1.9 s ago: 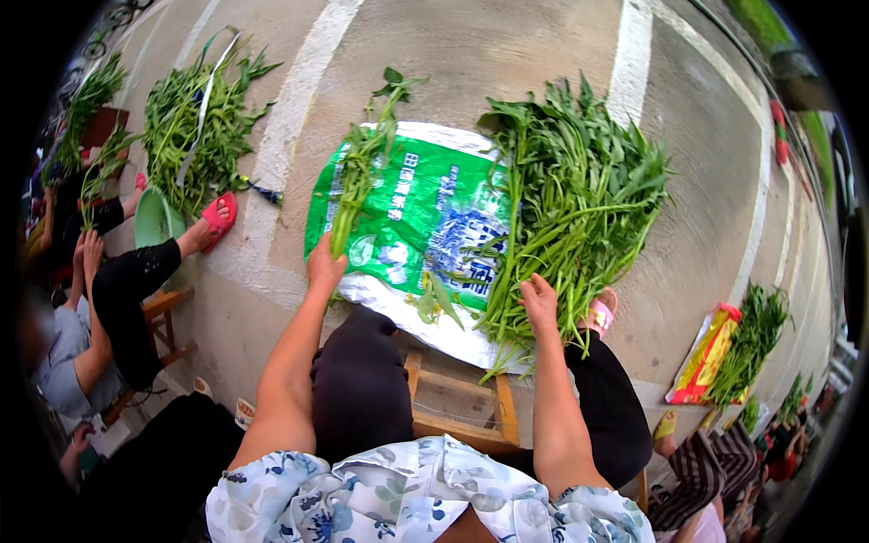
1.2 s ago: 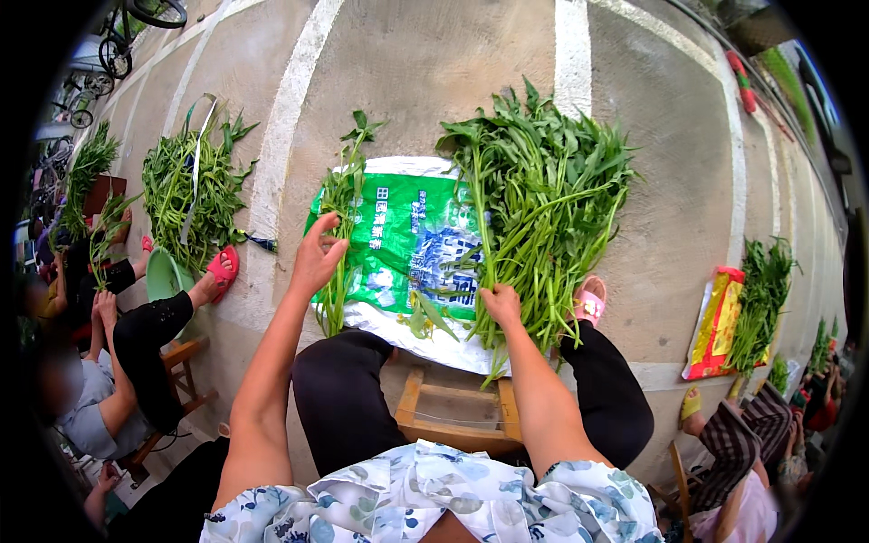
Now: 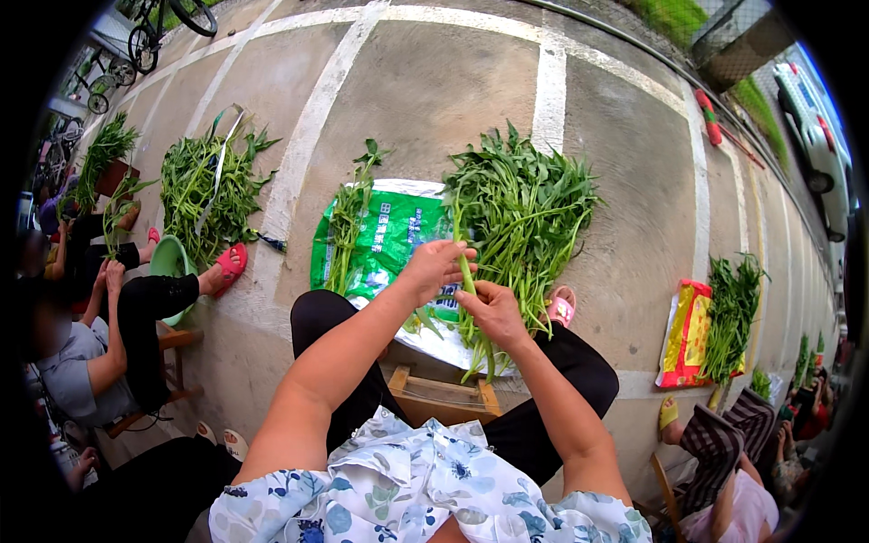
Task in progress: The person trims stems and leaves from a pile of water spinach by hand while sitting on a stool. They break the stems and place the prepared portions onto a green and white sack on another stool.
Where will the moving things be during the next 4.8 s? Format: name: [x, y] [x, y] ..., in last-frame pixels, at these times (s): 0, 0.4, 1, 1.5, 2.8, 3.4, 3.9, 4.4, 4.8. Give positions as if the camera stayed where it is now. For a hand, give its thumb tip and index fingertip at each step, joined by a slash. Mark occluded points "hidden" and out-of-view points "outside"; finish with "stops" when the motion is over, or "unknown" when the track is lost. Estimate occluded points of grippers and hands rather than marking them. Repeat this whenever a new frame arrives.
long thick water spinach stalk with broad leaves: [462, 252] [448, 225] [429, 217] [443, 223] [450, 227] [447, 227] [437, 222] stops
left hand: [462, 245]/[464, 246] [453, 230]/[453, 224] [432, 208]/[438, 208] [451, 222]/[453, 217] [464, 230]/[473, 232] [468, 225]/[470, 230] [462, 224]/[459, 228] [464, 230]/[460, 234] [458, 226]/[458, 230]
right hand: [460, 294]/[460, 296] [461, 263]/[456, 263] [439, 294]/[442, 282] [452, 262]/[452, 246] [499, 220]/[483, 223] [517, 225]/[517, 217] [522, 227]/[522, 213] [508, 221]/[494, 219] [511, 227]/[510, 217]

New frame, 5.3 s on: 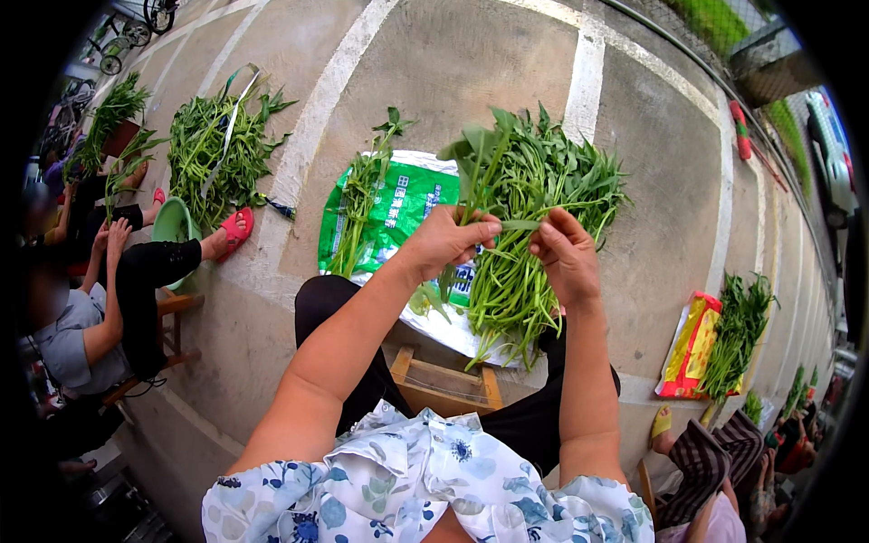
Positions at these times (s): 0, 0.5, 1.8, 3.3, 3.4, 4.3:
long thick water spinach stalk with broad leaves: [466, 214] [450, 207] [457, 206] [431, 197] stops
left hand: [497, 228]/[495, 227] [485, 220]/[484, 222] [484, 216]/[485, 218] [482, 215]/[484, 216] [481, 214]/[482, 215] [475, 214]/[476, 216]
right hand: [546, 226]/[545, 213] [531, 231]/[529, 214] [520, 242]/[521, 217] [533, 245]/[525, 231] stops

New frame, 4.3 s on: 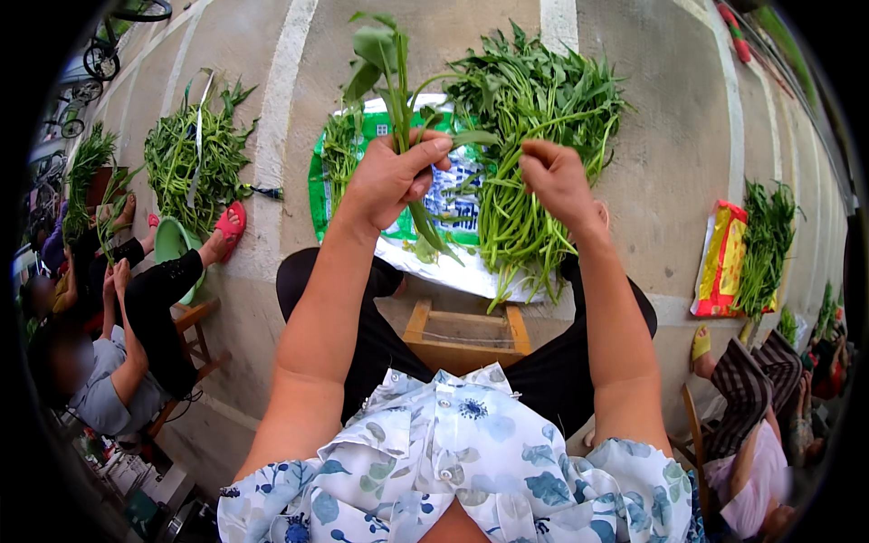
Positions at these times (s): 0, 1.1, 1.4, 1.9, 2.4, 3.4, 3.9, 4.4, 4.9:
long thick water spinach stalk with broad leaves: [402, 141] [345, 129] [285, 146] [274, 143] [330, 164] stops
left hand: [441, 142]/[445, 144] [368, 129]/[372, 122] [295, 129]/[297, 126] [279, 120]/[278, 121] [449, 316]/[452, 315] [463, 309]/[463, 296] [475, 323]/[473, 324] [485, 309]/[479, 308] [452, 290]/[455, 289]
right hand: [524, 159]/[516, 153] [478, 217]/[477, 187] [496, 229]/[494, 206] [508, 247]/[504, 223] [536, 255]/[532, 228] [574, 283]/[574, 258] [568, 284]/[567, 259] [566, 269]/[567, 245] [562, 267]/[562, 241]

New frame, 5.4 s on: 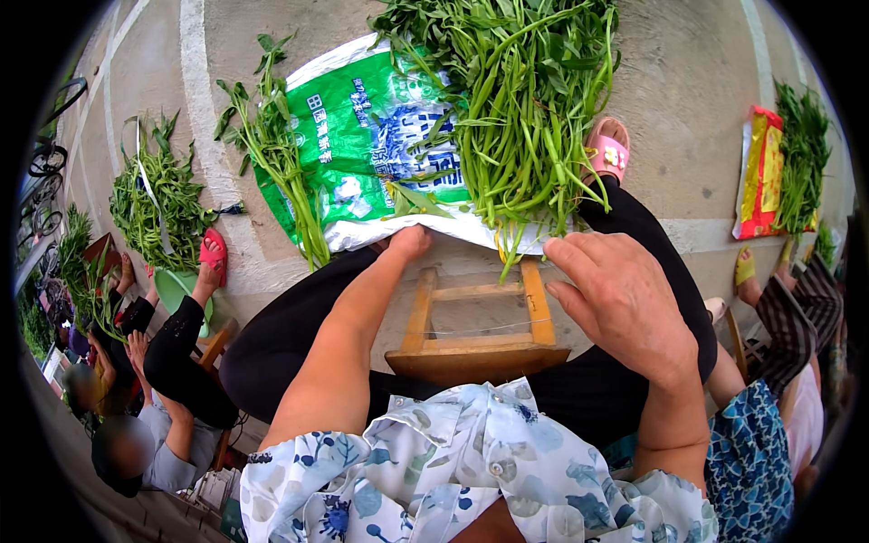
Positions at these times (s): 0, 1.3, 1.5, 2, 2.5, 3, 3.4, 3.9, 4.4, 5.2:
left hand: [429, 233]/[423, 230] [446, 276]/[442, 275] [461, 270]/[458, 269] [439, 239]/[440, 232] [449, 283]/[444, 277] [417, 351]/[409, 319] [358, 371]/[351, 353] [416, 408]/[411, 396] [380, 428]/[378, 423] [392, 425]/[391, 421]
right hand: [569, 295]/[560, 251] [561, 297]/[553, 257] [555, 297]/[545, 258] [558, 278]/[553, 239] [515, 235]/[512, 197] [508, 325]/[512, 279] [488, 312]/[491, 268] [490, 306]/[488, 273] [462, 382]/[463, 355] [460, 383]/[470, 356]

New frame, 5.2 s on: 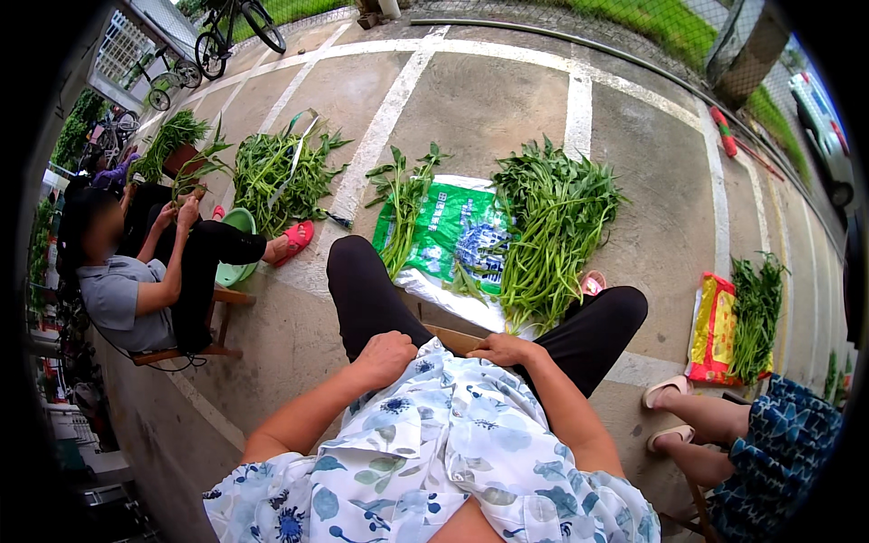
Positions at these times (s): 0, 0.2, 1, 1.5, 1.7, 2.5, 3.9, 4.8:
thin water spinach sprig: hidden hidden hidden hidden [552, 220] [567, 197] [507, 257] [503, 273]
left hand: [409, 357]/[407, 359] [412, 355]/[408, 357] [408, 267]/[409, 257] [406, 265]/[409, 259] [407, 266]/[411, 260] [412, 262]/[415, 257] [493, 268]/[500, 272] [490, 275]/[490, 283]
right hand: [469, 356]/[476, 355] [468, 355]/[476, 356] [508, 285]/[512, 285] [524, 258]/[525, 260] [535, 229]/[542, 226] [559, 198]/[565, 201] [530, 255]/[526, 254] [529, 267]/[530, 264]

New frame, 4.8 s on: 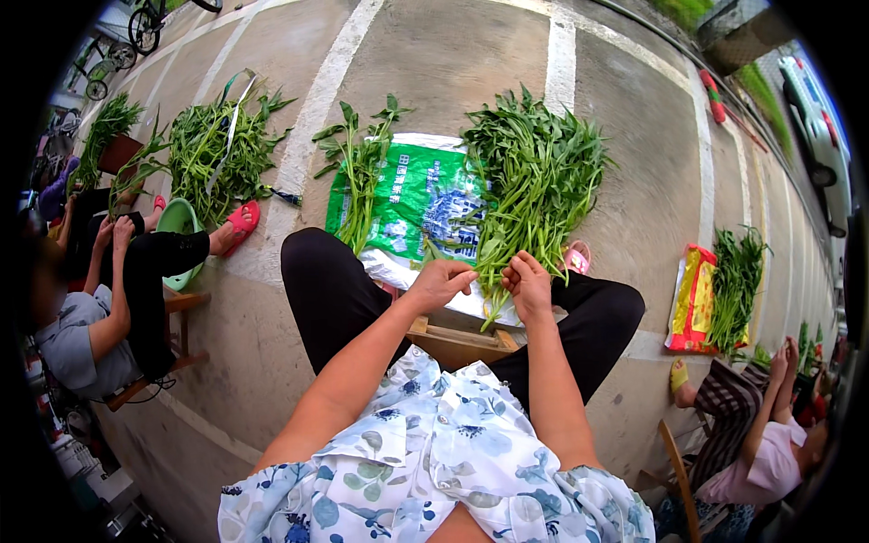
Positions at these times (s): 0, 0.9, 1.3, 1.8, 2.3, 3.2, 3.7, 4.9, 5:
thin water spinach sprig: [486, 266] [447, 245] [447, 245] [450, 247] [447, 244] [355, 168] [370, 176] hidden hidden
left hand: [473, 274]/[472, 282] [440, 245]/[447, 260] [441, 246]/[446, 261] [444, 248]/[450, 265] [444, 244]/[448, 259] [359, 171]/[364, 180] [402, 225]/[396, 213] [511, 231]/[506, 219] [514, 227]/[508, 215]
right hand: [516, 259]/[516, 252] [505, 251]/[501, 246] [497, 252]/[496, 245] [490, 257]/[489, 246] [504, 253]/[501, 243] [503, 256]/[503, 247] [500, 266]/[499, 259] [486, 302]/[489, 286] [486, 304]/[489, 288]

